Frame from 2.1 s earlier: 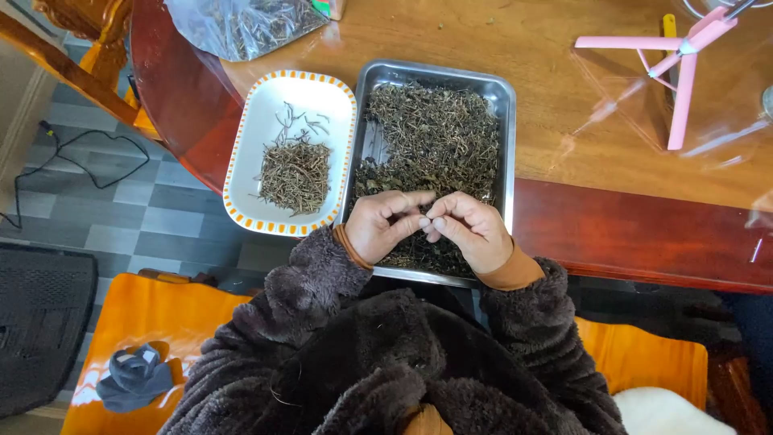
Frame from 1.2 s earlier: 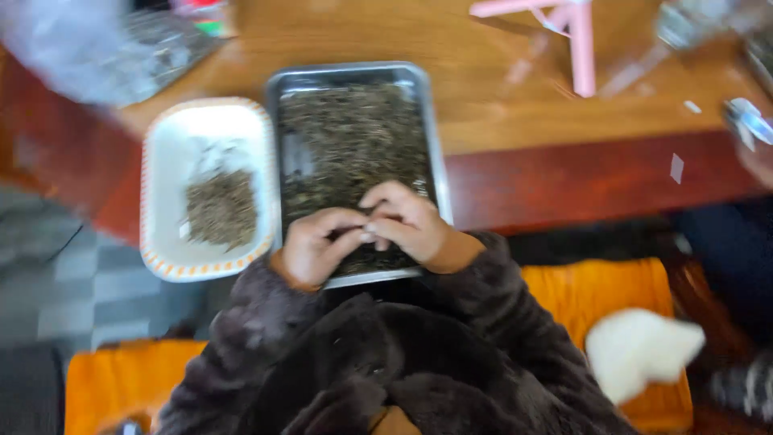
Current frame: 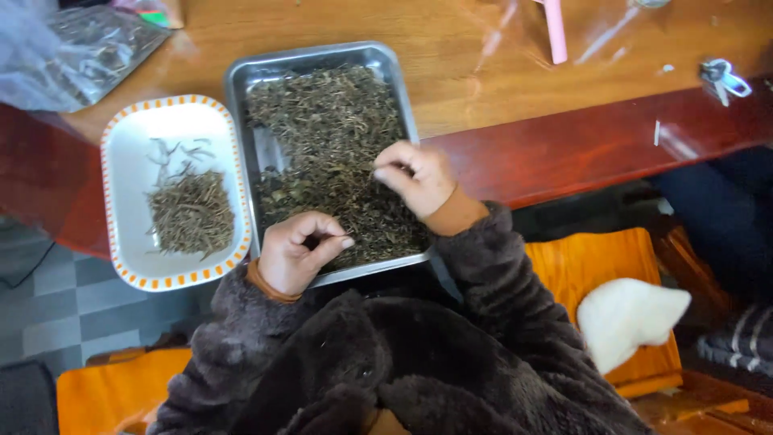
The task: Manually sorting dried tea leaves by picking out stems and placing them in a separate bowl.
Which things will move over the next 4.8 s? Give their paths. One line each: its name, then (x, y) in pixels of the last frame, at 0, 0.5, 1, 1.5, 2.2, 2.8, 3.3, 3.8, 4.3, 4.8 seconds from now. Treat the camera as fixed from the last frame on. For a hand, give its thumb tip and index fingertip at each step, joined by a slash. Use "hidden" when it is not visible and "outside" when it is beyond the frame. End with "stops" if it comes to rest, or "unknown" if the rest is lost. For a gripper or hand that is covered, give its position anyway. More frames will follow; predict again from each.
dried tea stem with leaf: hidden hidden hidden hidden hidden (348, 151) (334, 202) (324, 211) (331, 211) (331, 221)
left hand: (353, 238)/(344, 234) (353, 238)/(342, 231) (212, 207)/(200, 208) (208, 208)/(194, 204) (321, 212)/(317, 209) (329, 211)/(327, 208) (340, 217)/(332, 194) (342, 227)/(328, 185) (335, 222)/(335, 212) (336, 224)/(333, 221)
right hand: (376, 169)/(375, 162) (357, 170)/(358, 154) (374, 133)/(375, 138) (370, 166)/(343, 158) (352, 151)/(351, 146) (349, 154)/(350, 150) (339, 201)/(338, 198) (331, 212)/(329, 209) (332, 215)/(336, 209) (331, 218)/(340, 216)

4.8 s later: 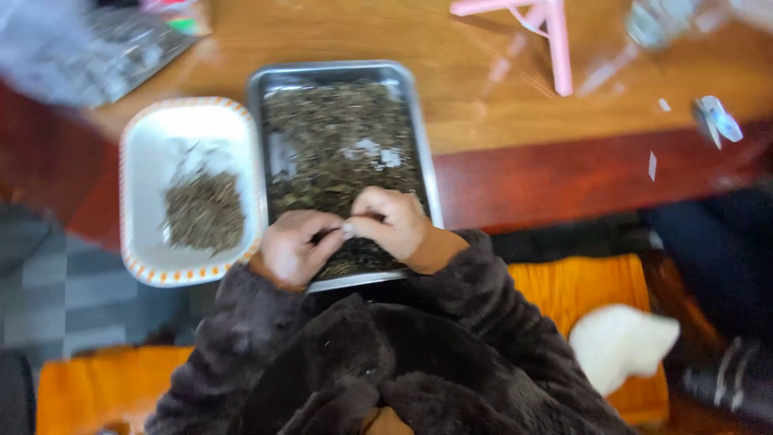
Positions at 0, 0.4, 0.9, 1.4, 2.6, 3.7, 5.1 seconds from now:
left hand: (347, 228)/(344, 224) (341, 227)/(339, 223) (340, 233)/(330, 239) (335, 237)/(326, 241) (336, 222)/(337, 206) (267, 226)/(250, 185) (357, 203)/(354, 191)
right hand: (343, 221)/(352, 220) (348, 218)/(342, 215) (399, 169)/(405, 147) (443, 141)/(442, 117) (362, 181)/(364, 181) (461, 154)/(450, 149) (367, 179)/(369, 191)

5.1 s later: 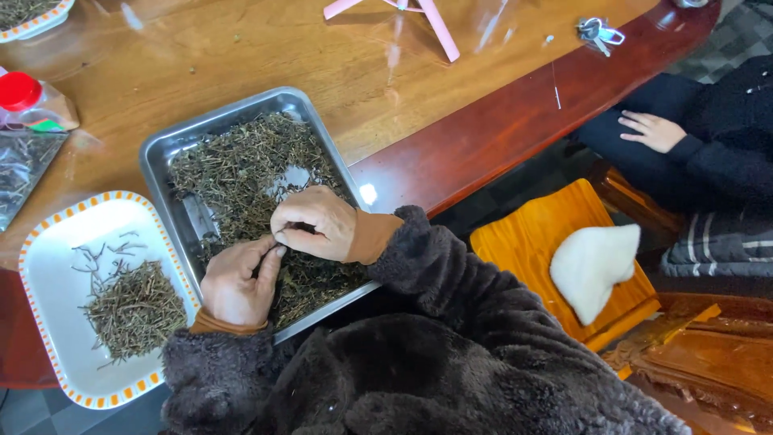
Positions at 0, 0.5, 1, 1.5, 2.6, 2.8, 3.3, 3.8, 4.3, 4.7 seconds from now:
left hand: (283, 248)/(277, 237) (275, 249)/(272, 235) (274, 249)/(274, 246) (201, 268)/(203, 277) (261, 255)/(252, 237) (280, 237)/(269, 214) (273, 225)/(265, 207) (265, 231)/(261, 234) (268, 243)/(260, 236) (266, 234)/(258, 231)
right hand: (275, 228)/(283, 238) (280, 240)/(294, 246) (285, 230)/(298, 237) (302, 209)/(309, 213) (310, 219)/(313, 219) (305, 218)/(310, 212) (309, 220)/(305, 217) (305, 216)/(305, 216) (305, 204)/(303, 200) (294, 213)/(287, 214)

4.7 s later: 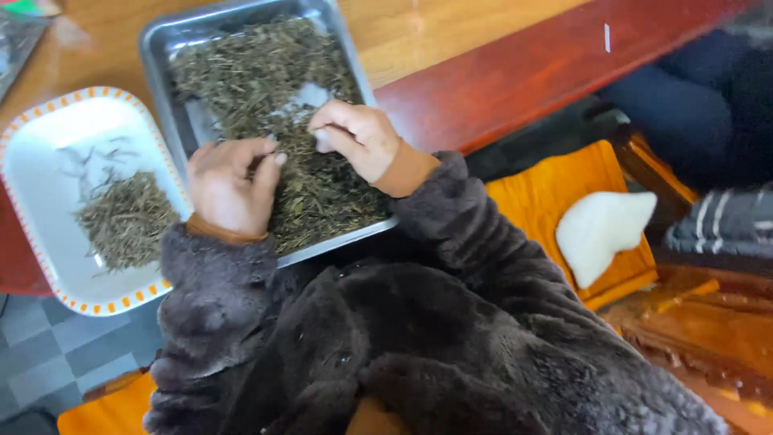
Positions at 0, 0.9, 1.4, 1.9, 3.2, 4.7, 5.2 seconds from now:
long brown tea stem: hidden hidden hidden (307, 160) (290, 175) (298, 176) (293, 171)
left hand: (282, 156)/(273, 151) (256, 160)/(255, 149) (260, 165)/(258, 152) (274, 172)/(278, 167) (278, 172)/(276, 171) (280, 174)/(281, 172) (276, 171)/(275, 172)
right hand: (318, 133)/(310, 132) (318, 152)/(319, 151) (306, 196)/(309, 193) (307, 167)/(308, 157) (292, 188)/(284, 142) (312, 184)/(309, 178) (311, 183)/(313, 182)

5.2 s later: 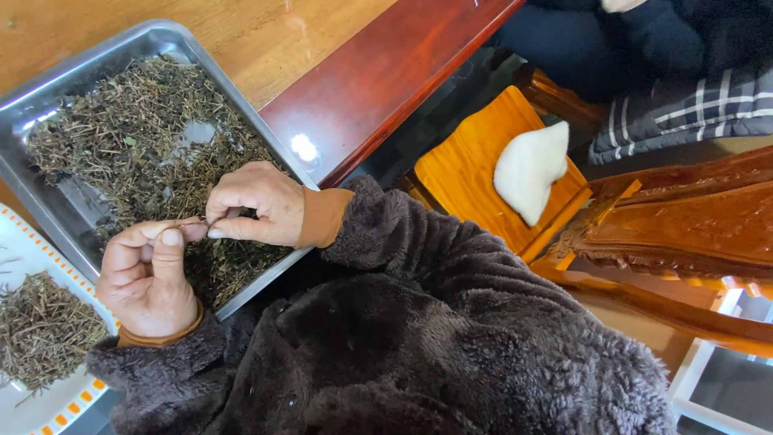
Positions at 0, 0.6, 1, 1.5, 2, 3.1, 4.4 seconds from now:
long brown tea stem: (188, 222) (182, 224) (174, 226) (173, 227) (187, 227) (154, 254) outside
left hand: (170, 228)/(171, 229) (161, 230)/(158, 230) (157, 231)/(157, 233) (157, 233)/(153, 235) (171, 233)/(172, 233) (129, 263)/(132, 262) outside
right hand: (209, 229)/(215, 226) (210, 224)/(203, 222) (214, 224)/(214, 221) (217, 212)/(229, 213) (221, 227)/(229, 231) (226, 204)/(235, 209) (251, 193)/(255, 191)

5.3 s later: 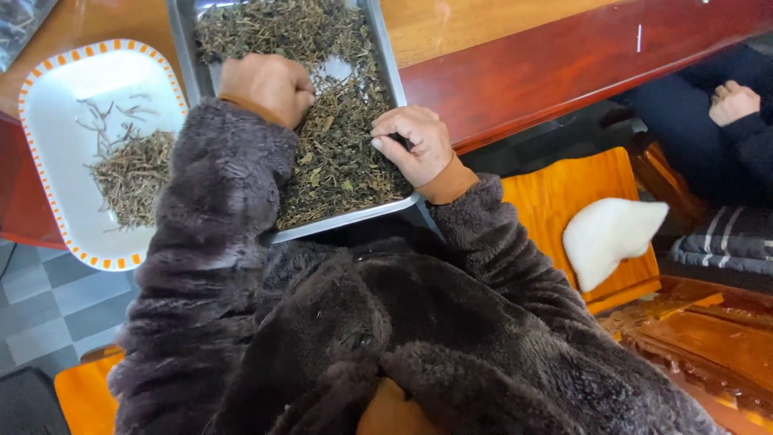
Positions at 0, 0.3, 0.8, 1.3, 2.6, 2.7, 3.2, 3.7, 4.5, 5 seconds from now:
left hand: (317, 97)/(310, 103) (344, 103)/(343, 92) (330, 91)/(318, 90) (311, 116)/(302, 127) (300, 125)/(293, 126) (300, 123)/(294, 124) (305, 122)/(300, 120) (265, 98)/(267, 81) (277, 101)/(275, 83) (290, 105)/(284, 89)
right hand: (373, 137)/(375, 139) (374, 135)/(376, 137) (379, 136)/(378, 134) (388, 132)/(386, 137) (390, 131)/(390, 128) (399, 135)/(400, 135) (581, 210)/(553, 222) (352, 66)/(349, 70) (342, 69)/(342, 65) (351, 98)/(339, 90)

